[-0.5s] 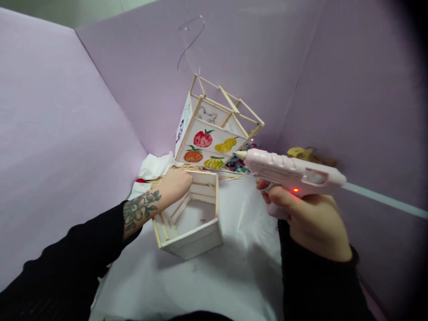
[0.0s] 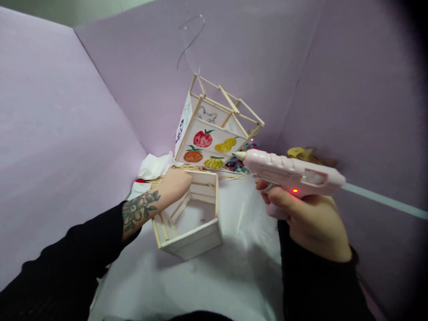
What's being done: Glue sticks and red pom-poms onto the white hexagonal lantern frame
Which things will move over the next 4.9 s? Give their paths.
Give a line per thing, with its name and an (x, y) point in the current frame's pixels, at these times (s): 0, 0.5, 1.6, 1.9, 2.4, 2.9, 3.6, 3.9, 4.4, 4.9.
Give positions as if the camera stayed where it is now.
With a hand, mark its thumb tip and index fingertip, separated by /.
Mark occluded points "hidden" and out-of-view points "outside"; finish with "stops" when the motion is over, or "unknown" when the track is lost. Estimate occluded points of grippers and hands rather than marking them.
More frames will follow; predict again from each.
pink hot glue gun: (292, 172) (290, 172) (194, 188) (195, 196) (189, 200) stops
white hexagonal lantern frame: (189, 217) (190, 216) (178, 213) (175, 215) (171, 216) stops
left hand: (186, 178)/(183, 187) (187, 178)/(183, 183) (156, 189)/(162, 181) (159, 190)/(166, 186) (159, 191)/(164, 193) (158, 192)/(164, 193) stops
right hand: (263, 188)/(260, 185) (261, 188)/(258, 185) (194, 195)/(198, 196) (199, 193)/(199, 194) (195, 191)/(194, 195) (194, 191)/(192, 195) (195, 191)/(192, 194) (195, 190)/(191, 193) (195, 192)/(195, 196) (196, 191)/(195, 196)

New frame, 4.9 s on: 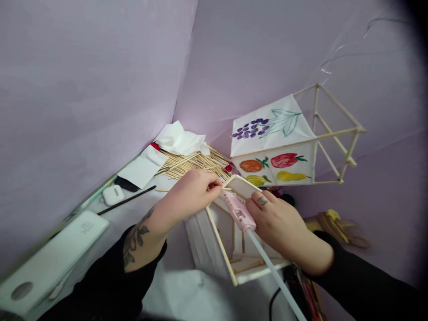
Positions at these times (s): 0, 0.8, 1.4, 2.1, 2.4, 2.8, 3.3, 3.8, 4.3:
pink hot glue gun: (239, 211) (240, 211) (237, 210) (248, 211) (244, 208) (241, 208) (237, 211) (241, 215) (237, 217)

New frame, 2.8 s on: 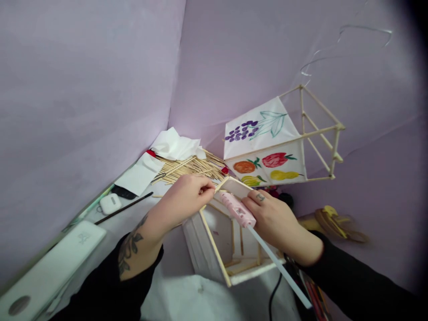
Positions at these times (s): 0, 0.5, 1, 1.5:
pink hot glue gun: (237, 210) (232, 213) (236, 216) (232, 219)

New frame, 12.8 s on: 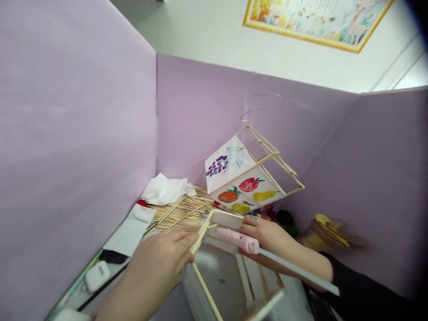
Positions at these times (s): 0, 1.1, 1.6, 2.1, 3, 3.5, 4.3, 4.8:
left hand: (189, 250)/(203, 241) (193, 253)/(200, 264) (193, 257)/(195, 267) (197, 254)/(199, 267) (194, 252)/(195, 267) (196, 252)/(200, 264) (196, 252)/(200, 268) (192, 255)/(195, 269)

